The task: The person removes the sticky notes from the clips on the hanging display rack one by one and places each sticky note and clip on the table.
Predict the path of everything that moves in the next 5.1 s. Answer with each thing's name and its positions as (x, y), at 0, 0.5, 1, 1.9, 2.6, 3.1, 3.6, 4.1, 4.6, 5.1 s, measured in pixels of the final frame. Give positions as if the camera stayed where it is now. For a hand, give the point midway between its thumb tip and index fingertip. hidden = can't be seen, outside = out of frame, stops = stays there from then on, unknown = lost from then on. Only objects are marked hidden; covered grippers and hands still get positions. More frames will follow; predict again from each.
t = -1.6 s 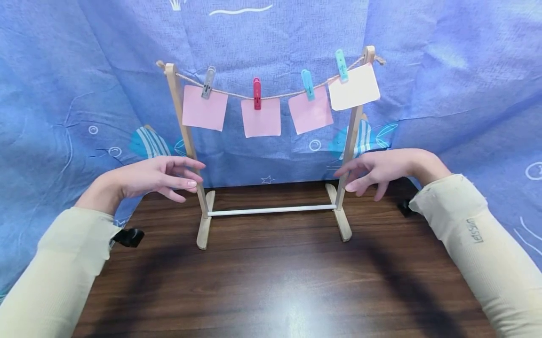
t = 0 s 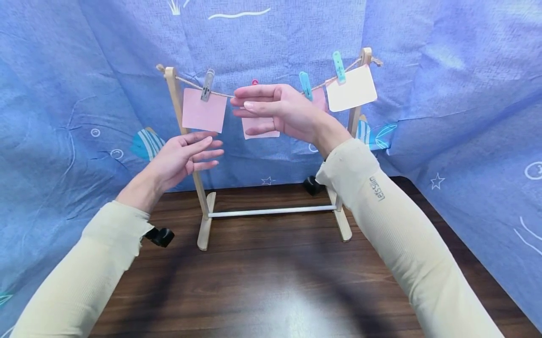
pink sticky note: (204, 111) (204, 111) (202, 112) (199, 116) (193, 112) (193, 111) (191, 109) (191, 109) (189, 111) (192, 117)
gray clothespin: (207, 84) (207, 84) (207, 84) (207, 84) (206, 90) (206, 91) (207, 89) (207, 91) (206, 95) (205, 97)
left hand: (213, 135) (209, 130) (207, 129) (202, 132) (194, 131) (195, 130) (192, 127) (193, 126) (189, 128) (190, 130)
right hand: (239, 98) (231, 85) (221, 80) (217, 82) (215, 81) (208, 82) (208, 79) (208, 81) (210, 85) (211, 86)

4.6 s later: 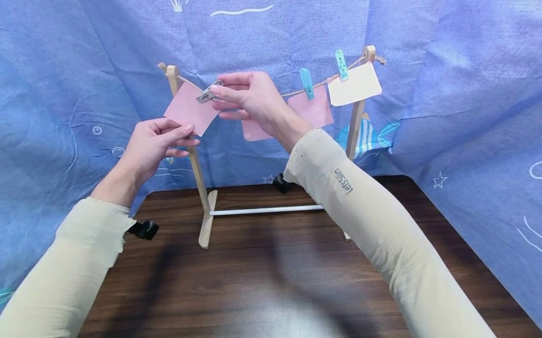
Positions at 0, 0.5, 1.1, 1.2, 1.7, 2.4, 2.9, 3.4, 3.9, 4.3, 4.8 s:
pink sticky note: (191, 109) (194, 115) (197, 117) (198, 118) (203, 122) (211, 133) (213, 148) (219, 176) (222, 201) (220, 215) (223, 229)
gray clothespin: (208, 93) (207, 95) (210, 94) (212, 93) (223, 80) (228, 110) (251, 143) (292, 168) (318, 189) (328, 201) (327, 214)
left hand: (191, 126) (192, 128) (195, 131) (196, 134) (201, 137) (205, 147) (204, 157) (205, 180) (210, 202) (211, 216) (215, 227)
right hand: (212, 83) (213, 84) (216, 83) (218, 82) (233, 72) (237, 99) (256, 133) (301, 164) (328, 187) (336, 201) (335, 213)

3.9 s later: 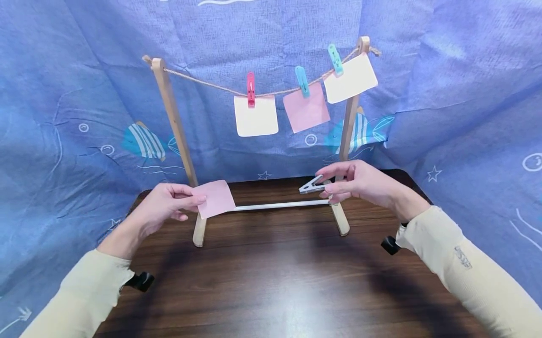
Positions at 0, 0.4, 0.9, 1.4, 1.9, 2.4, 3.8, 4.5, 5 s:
pink sticky note: (214, 199) (213, 213) (217, 227) (219, 231) (220, 230) (221, 231) stops
gray clothespin: (313, 186) (322, 197) (322, 210) (319, 215) (319, 218) (319, 219) (316, 222) stops
left hand: (202, 200) (204, 214) (208, 225) (210, 227) (209, 225) (209, 226) (206, 224) (212, 228) (219, 212)
right hand: (323, 183) (331, 197) (330, 209) (326, 213) (326, 217) (327, 220) (324, 218) (322, 218) (318, 204)

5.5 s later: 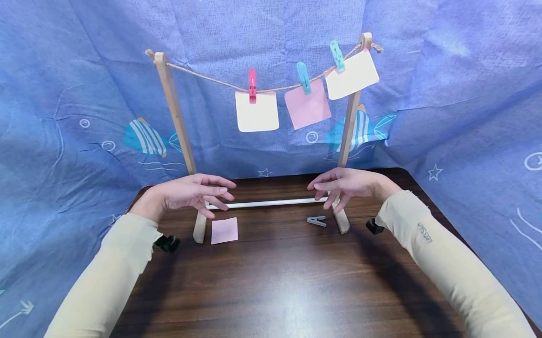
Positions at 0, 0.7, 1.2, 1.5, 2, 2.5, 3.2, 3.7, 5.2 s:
pink sticky note with rounded corners: (257, 112) (257, 112) (257, 112) (257, 112) (257, 113) (257, 114) (253, 115) (251, 115) (246, 119)
red clothespin: (252, 85) (252, 85) (252, 85) (252, 85) (252, 85) (252, 85) (252, 85) (252, 85) (254, 99)
left hand: (228, 191) (237, 165) (242, 132) (243, 124) (247, 118) (248, 119) (242, 118) (239, 116) (235, 118)
right hand: (313, 189) (303, 163) (291, 134) (277, 127) (267, 92) (271, 73) (268, 72) (268, 75) (257, 94)

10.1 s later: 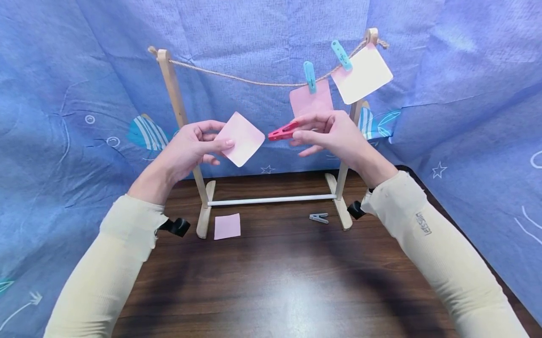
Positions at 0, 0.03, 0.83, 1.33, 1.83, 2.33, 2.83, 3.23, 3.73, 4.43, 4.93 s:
pink sticky note with rounded corners: (240, 139) (239, 141) (245, 171) (251, 186) (257, 196) (257, 205) (260, 211) (259, 215) (261, 219) stops
red clothespin: (283, 132) (284, 134) (295, 168) (293, 182) (291, 195) (292, 200) (293, 206) (293, 208) (292, 214) (295, 217) (295, 217)
left hand: (232, 136) (232, 137) (238, 168) (245, 185) (248, 195) (247, 199) (250, 205) (250, 208) (253, 210) (249, 211) (248, 209)
right hand: (292, 128) (293, 130) (303, 168) (302, 183) (301, 193) (300, 200) (300, 206) (301, 210) (300, 213) (302, 217) (303, 219)

